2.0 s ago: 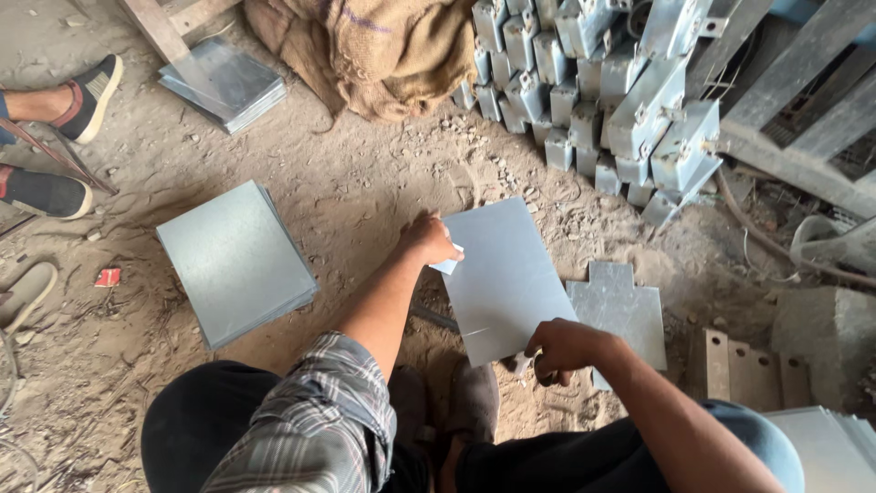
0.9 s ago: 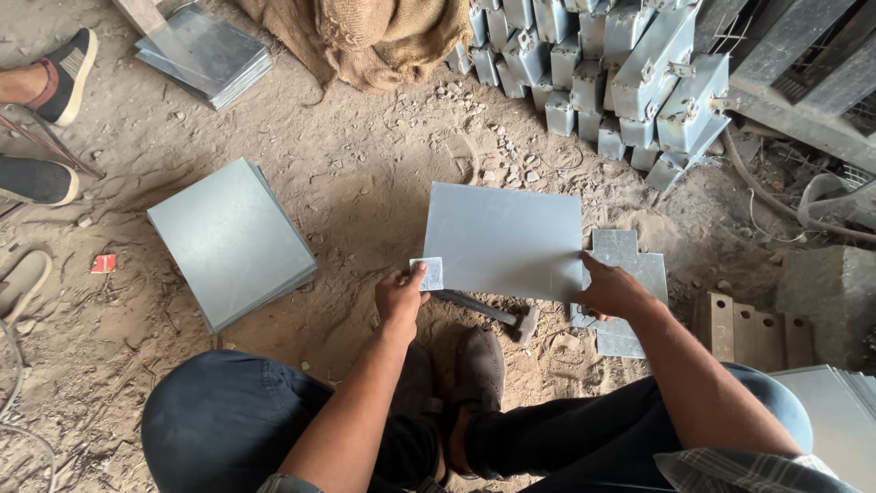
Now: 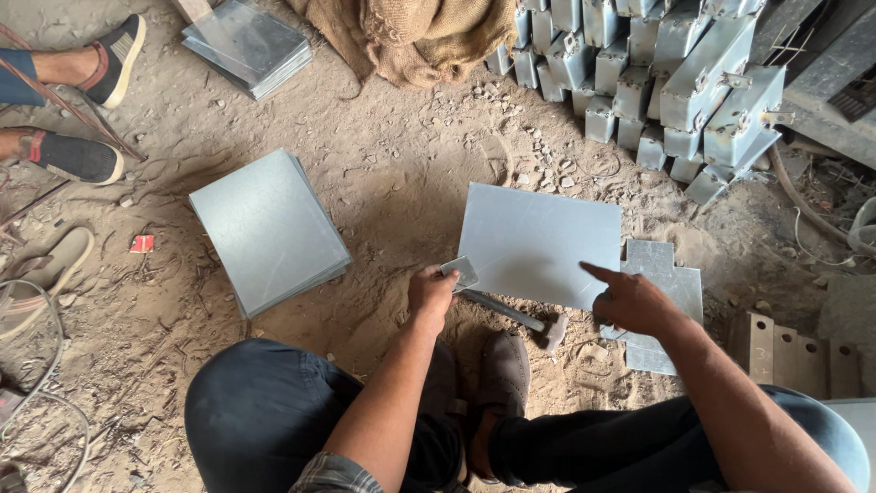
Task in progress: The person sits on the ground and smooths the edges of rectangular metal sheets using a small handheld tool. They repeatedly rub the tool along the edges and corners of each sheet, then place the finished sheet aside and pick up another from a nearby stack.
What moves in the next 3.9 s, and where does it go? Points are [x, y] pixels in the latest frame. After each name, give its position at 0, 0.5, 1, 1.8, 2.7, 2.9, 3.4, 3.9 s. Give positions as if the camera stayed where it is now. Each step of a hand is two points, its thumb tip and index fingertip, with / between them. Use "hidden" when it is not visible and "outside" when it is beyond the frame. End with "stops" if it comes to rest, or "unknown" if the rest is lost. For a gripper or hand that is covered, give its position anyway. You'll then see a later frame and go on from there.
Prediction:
small square metal template: [460, 274] [472, 280] [479, 283] stops
left hand: [455, 275]/[451, 272] [468, 283]/[456, 284] [472, 283]/[462, 276] [468, 273]/[461, 283] [473, 311]/[445, 290] [472, 307]/[447, 292] [467, 310]/[453, 300] [478, 309]/[466, 258]
right hand: [594, 307]/[583, 265] [579, 333]/[546, 312] stops

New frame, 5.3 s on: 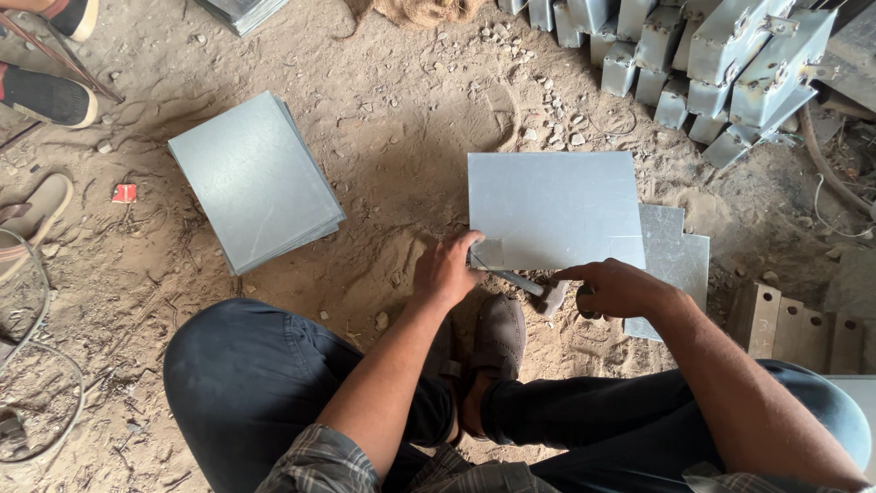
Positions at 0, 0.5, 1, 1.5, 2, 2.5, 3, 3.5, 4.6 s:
left hand: [477, 274]/[475, 234] [486, 276]/[477, 236] [488, 275]/[476, 236] [483, 280]/[451, 233] [477, 276]/[461, 278] [474, 276]/[464, 274] [483, 283]/[459, 228] [486, 275]/[473, 232] [485, 276]/[474, 235]

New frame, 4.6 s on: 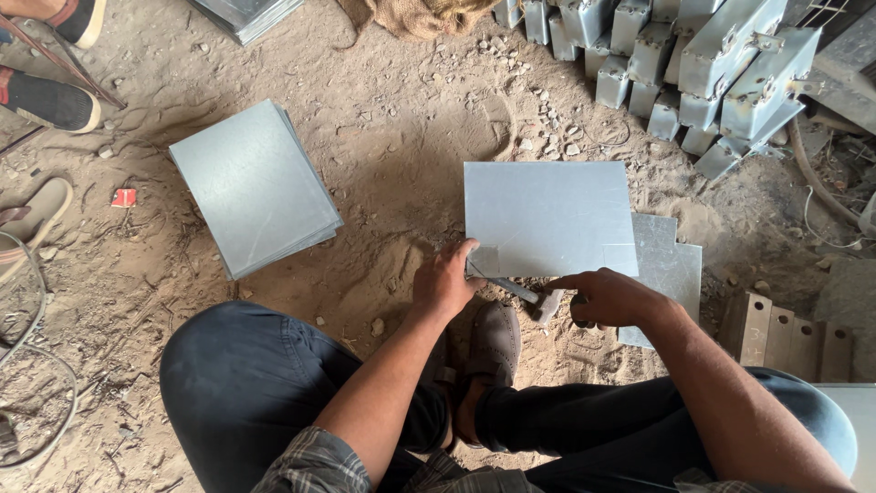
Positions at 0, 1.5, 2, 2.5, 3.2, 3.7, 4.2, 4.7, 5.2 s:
round dark green disc tool: [580, 311] hidden hidden hidden hidden [518, 248] [516, 249] [514, 250] [514, 313]
left hand: [481, 283]/[471, 242] [485, 284]/[469, 246] [483, 285]/[467, 247] [488, 295]/[461, 232] [466, 246]/[447, 237] [493, 256]/[487, 259] [490, 255]/[492, 254] stops
right hand: [576, 311]/[546, 285] [542, 393]/[536, 387] [499, 414]/[497, 407] [473, 416]/[473, 409] [583, 234]/[577, 231] [515, 244]/[519, 250] [511, 243]/[516, 250] [509, 244]/[512, 252] [509, 306]/[515, 316]

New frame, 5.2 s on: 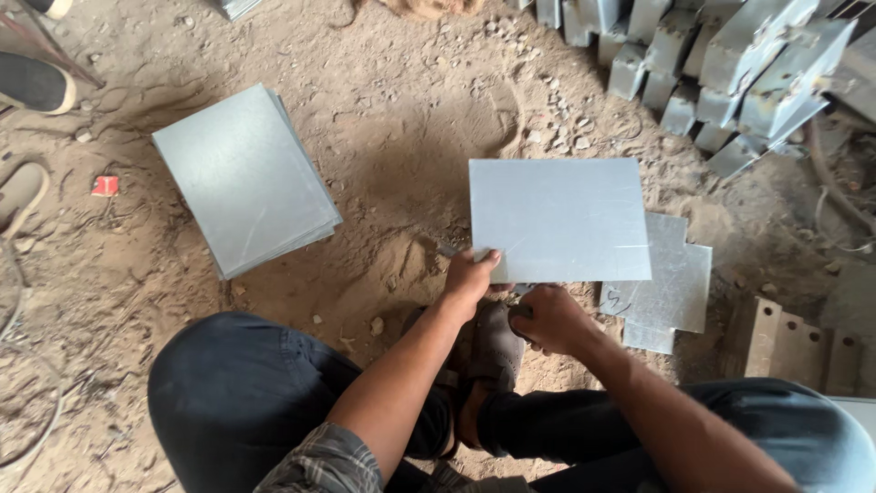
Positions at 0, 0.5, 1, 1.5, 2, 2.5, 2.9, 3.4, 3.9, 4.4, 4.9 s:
rectangular metal sheet: [558, 220] [555, 226] [554, 228] [556, 228] [556, 229] [559, 229] [558, 229] [558, 231] [561, 231] [562, 231] [564, 238]
round dark green disc tool: [520, 318] [519, 257] [515, 276] [520, 255] [514, 272] [520, 256] [517, 265] [522, 245] [496, 241] [482, 243] [476, 243]
right hand: [516, 311]/[521, 321] [512, 248]/[517, 264] [508, 276]/[514, 288] [514, 249]/[522, 264] [513, 267]/[524, 290] [518, 248]/[524, 261] [514, 262]/[521, 283] [517, 247]/[522, 245] [491, 247]/[495, 239] [480, 247]/[482, 236] [473, 247]/[478, 237]

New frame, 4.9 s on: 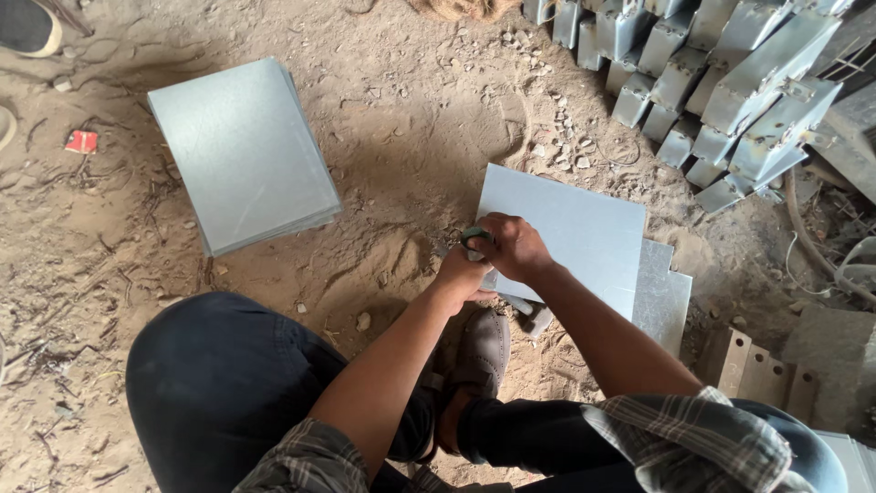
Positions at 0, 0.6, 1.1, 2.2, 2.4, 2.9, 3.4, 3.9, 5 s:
rectangular metal sheet: [560, 244] [555, 238] [555, 236] [556, 240] [555, 243] [556, 241] [557, 237] [573, 234] [543, 214]
small square metal template: [489, 279] [489, 275] hidden [488, 269] [487, 272] [483, 270] [481, 259] [516, 307] [477, 260]
round dark green disc tool: [475, 240] [490, 243] [484, 243] [548, 262] [520, 259] [518, 277] [516, 295] [584, 259] [608, 234]
left hand: [495, 259]/[488, 250] [494, 254]/[490, 252] [495, 251]/[490, 250] [495, 256]/[492, 252] [493, 258]/[492, 254] [494, 256]/[490, 252] [501, 267]/[479, 246] [529, 313]/[520, 302] [481, 254]/[466, 246]
right hand: [472, 243]/[477, 234] [486, 244]/[483, 239] [482, 243]/[479, 237] [537, 266]/[547, 265] [514, 258]/[521, 266] [491, 373]/[506, 378] [516, 291]/[510, 295] [590, 258]/[581, 265] [616, 235]/[608, 230]

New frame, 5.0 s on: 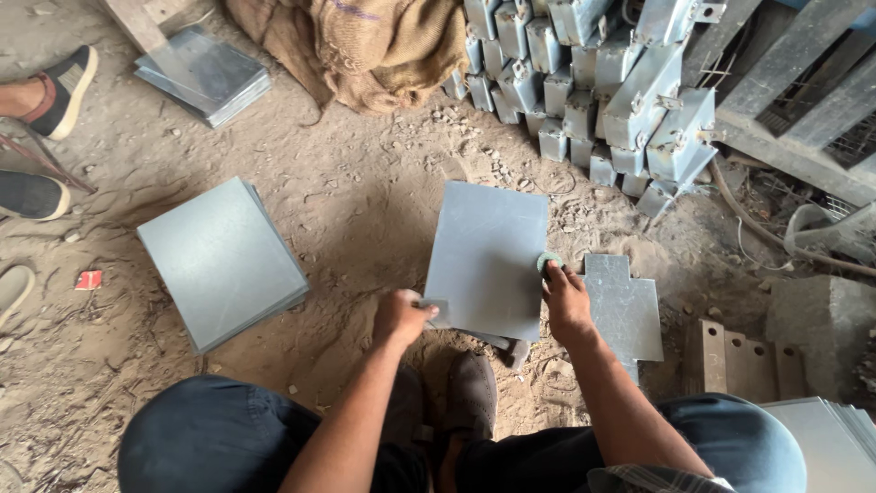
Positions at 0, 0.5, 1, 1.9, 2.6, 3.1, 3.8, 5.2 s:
rectangular metal sheet: [487, 260] [496, 258] [497, 259] [494, 257] [494, 258] [492, 257] [492, 257] [515, 411]
small square metal template: [434, 314] [443, 314] [441, 311] [455, 318] [454, 318] [454, 318] [453, 319] [467, 354]
round dark green disc tool: [549, 264] [549, 264] [538, 273] [535, 271] [534, 273] [531, 273] [530, 273] [783, 470]
left hand: [434, 307]/[423, 303] [438, 311]/[422, 315] [444, 306]/[432, 308] [448, 314]/[436, 313] [449, 317]/[439, 316] [447, 317]/[438, 317] [447, 318]/[439, 317] [456, 480]/[432, 471]
right hand: [554, 264]/[550, 261] [551, 265]/[558, 265] [538, 271]/[541, 270] [535, 270]/[539, 266] [533, 271]/[538, 264] [530, 272]/[541, 264] [529, 272]/[540, 264] [796, 484]/[790, 439]

